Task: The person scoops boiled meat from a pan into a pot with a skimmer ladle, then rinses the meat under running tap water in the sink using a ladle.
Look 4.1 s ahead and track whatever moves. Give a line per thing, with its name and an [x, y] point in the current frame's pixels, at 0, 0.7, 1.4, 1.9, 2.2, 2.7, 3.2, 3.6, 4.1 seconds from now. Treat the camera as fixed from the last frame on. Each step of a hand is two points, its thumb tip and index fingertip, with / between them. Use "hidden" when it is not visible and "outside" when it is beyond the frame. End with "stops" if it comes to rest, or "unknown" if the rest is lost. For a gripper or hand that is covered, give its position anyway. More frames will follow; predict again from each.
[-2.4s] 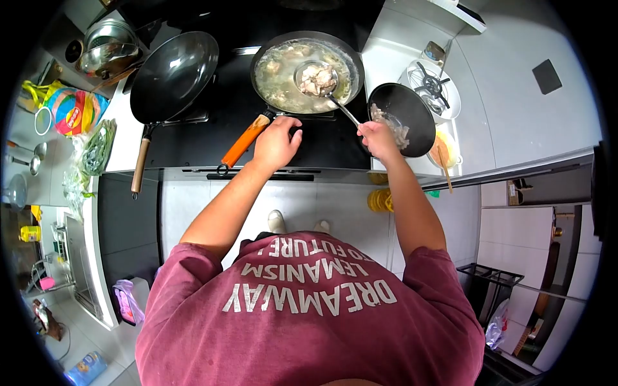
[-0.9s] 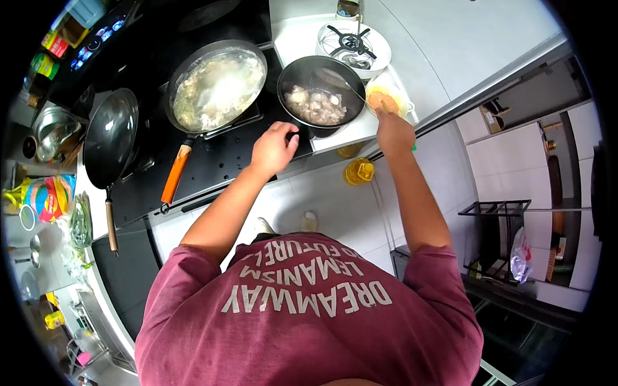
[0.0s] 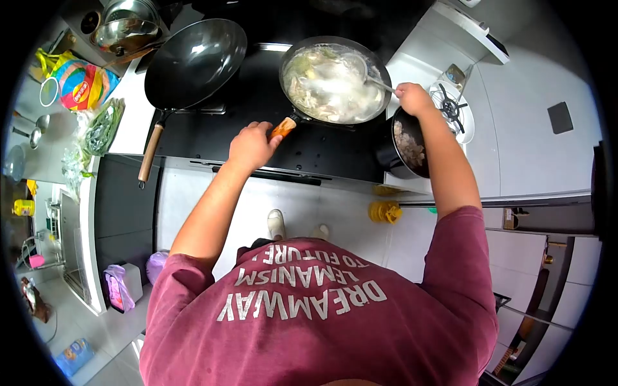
metal skimmer ladle: [366, 77] [336, 110] [344, 113] [358, 101] [355, 107] [356, 106] [436, 140] [450, 151] [380, 65]
left hand: [279, 138]/[269, 128] [283, 133]/[276, 122] [315, 132]/[311, 129] [329, 141]/[328, 138] [330, 141]/[329, 137] [333, 139]/[331, 136] [379, 157]/[378, 152] [392, 161]/[390, 156] [300, 128]/[296, 124]
right hand: [398, 94]/[398, 96] [380, 131]/[385, 140] [385, 138]/[387, 148] [387, 139]/[383, 150] [383, 144]/[380, 155] [383, 145]/[381, 155] [449, 180]/[447, 183] [460, 191]/[459, 192] [417, 104]/[416, 99]

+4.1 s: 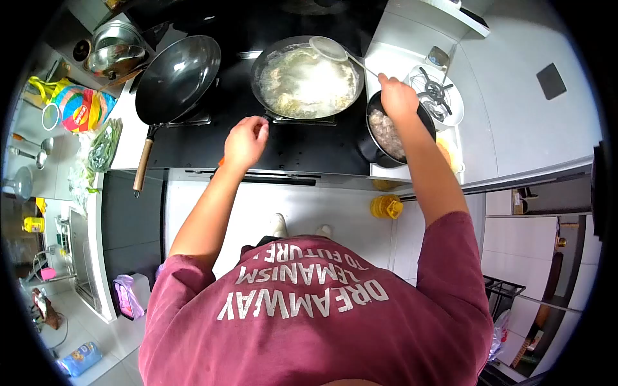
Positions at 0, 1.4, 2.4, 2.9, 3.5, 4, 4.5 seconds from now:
metal skimmer ladle: [342, 55] [318, 97] [327, 97] [411, 113] [418, 113] [345, 66] [293, 99]
left hand: [265, 127]/[263, 124] [288, 132]/[287, 130] [298, 136]/[297, 135] [342, 143]/[341, 141] [356, 147]/[354, 143] [243, 130]/[242, 127] [249, 116]/[248, 112]
right hand: [387, 87]/[385, 82] [351, 130]/[348, 138] [359, 134]/[355, 142] [431, 159]/[427, 163] [436, 162]/[430, 159] [383, 80]/[383, 81] [339, 110]/[343, 119]

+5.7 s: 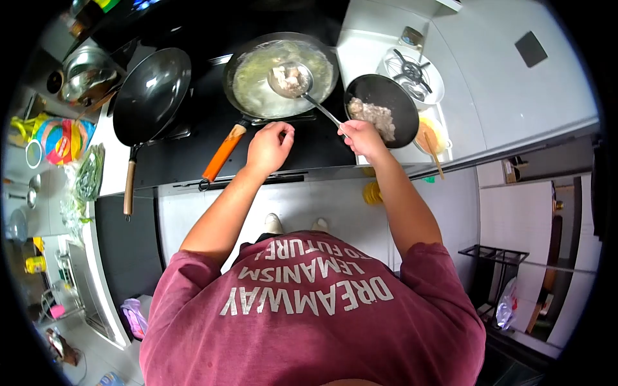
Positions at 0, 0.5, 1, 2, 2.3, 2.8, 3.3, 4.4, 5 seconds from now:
metal skimmer ladle: [301, 92] [393, 112] [346, 74] [288, 88] [294, 71] [298, 97] [304, 92] [313, 60] [278, 77]
left hand: [292, 134]/[290, 131] [350, 141]/[347, 139] [293, 123]/[290, 123] [230, 124]/[229, 123] [233, 126]/[233, 125] [269, 132]/[266, 130] [284, 138]/[281, 136] [280, 137]/[278, 136] [235, 132]/[235, 132]
right hand: [342, 126]/[340, 135] [428, 155]/[429, 156] [388, 111]/[387, 113] [323, 93]/[329, 102] [329, 90]/[331, 99] [337, 125]/[337, 134] [346, 125]/[345, 134] [358, 83]/[360, 86] [307, 84]/[310, 90]

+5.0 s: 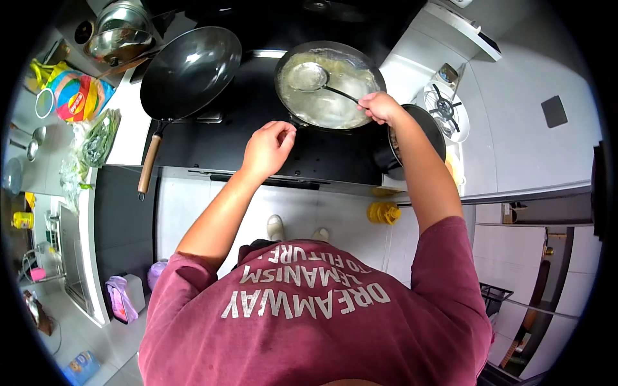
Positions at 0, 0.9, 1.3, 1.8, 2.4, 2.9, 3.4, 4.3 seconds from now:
metal skimmer ladle: [322, 85] [343, 95] [347, 100] stops
black cooking pot: [412, 140] [412, 140] [412, 140] [412, 140] [412, 140] [412, 140] [413, 142] [434, 173]
left hand: [293, 134]/[292, 133] [314, 147]/[312, 144] [296, 187]/[295, 185] [291, 203]/[290, 196] [281, 220]/[281, 216] [349, 193]/[351, 185] [394, 155]/[382, 143] [401, 184]/[395, 189]
right hand: [360, 101]/[360, 108] [370, 130]/[370, 122] [323, 187]/[332, 190] [299, 189]/[309, 186] [312, 184]/[298, 186] [405, 201]/[404, 202] [450, 163]/[450, 161] [477, 165]/[476, 169]

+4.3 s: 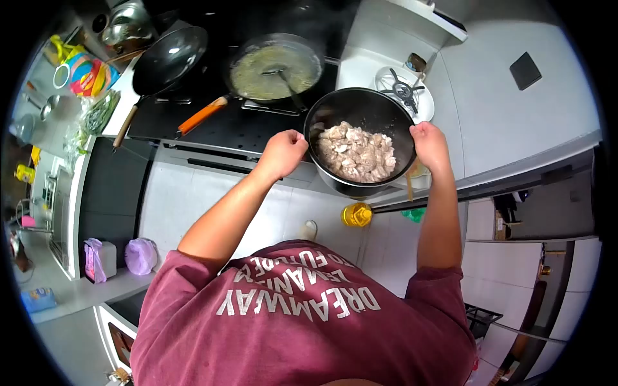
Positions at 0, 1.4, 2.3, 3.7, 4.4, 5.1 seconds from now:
black cooking pot: [360, 138] [69, 210] [63, 174] [56, 167] stops
roll-up metal drying rack: hidden [58, 253] [58, 253] [56, 251] [56, 243] [65, 241]
left hand: [305, 138]/[303, 147] [65, 241]/[71, 243] [56, 193]/[60, 197] [60, 253]/[55, 262] [58, 238]/[55, 239] [61, 247]/[65, 253]
right hand: [412, 127]/[416, 134] [64, 177]/[68, 174] [66, 152]/[69, 150] [56, 241]/[56, 241] [51, 242]/[54, 235] [58, 236]/[62, 234]

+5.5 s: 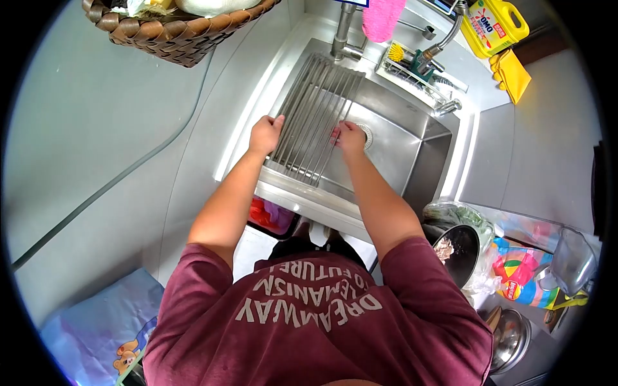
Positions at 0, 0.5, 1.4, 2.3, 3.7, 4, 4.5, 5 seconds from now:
black cooking pot: [454, 256] [454, 256] [454, 256] [454, 256] [449, 267] [454, 270] [430, 201] [378, 107]
roll-up metal drying rack: [313, 120] [309, 136] [332, 131] [327, 129] [335, 143] stops
left hand: [282, 117]/[274, 124] [277, 133]/[275, 129] [281, 128]/[282, 124] [263, 119]/[263, 108] [439, 248]/[432, 239] [443, 245]/[432, 241] [385, 170]/[377, 183] [331, 80]/[325, 86]
right hand: [339, 121]/[339, 121] [321, 135]/[325, 137] [385, 130]/[379, 134] [368, 148]/[365, 152] [469, 281]/[465, 280] [478, 284]/[472, 284] [483, 208]/[473, 211] [428, 118]/[425, 129]

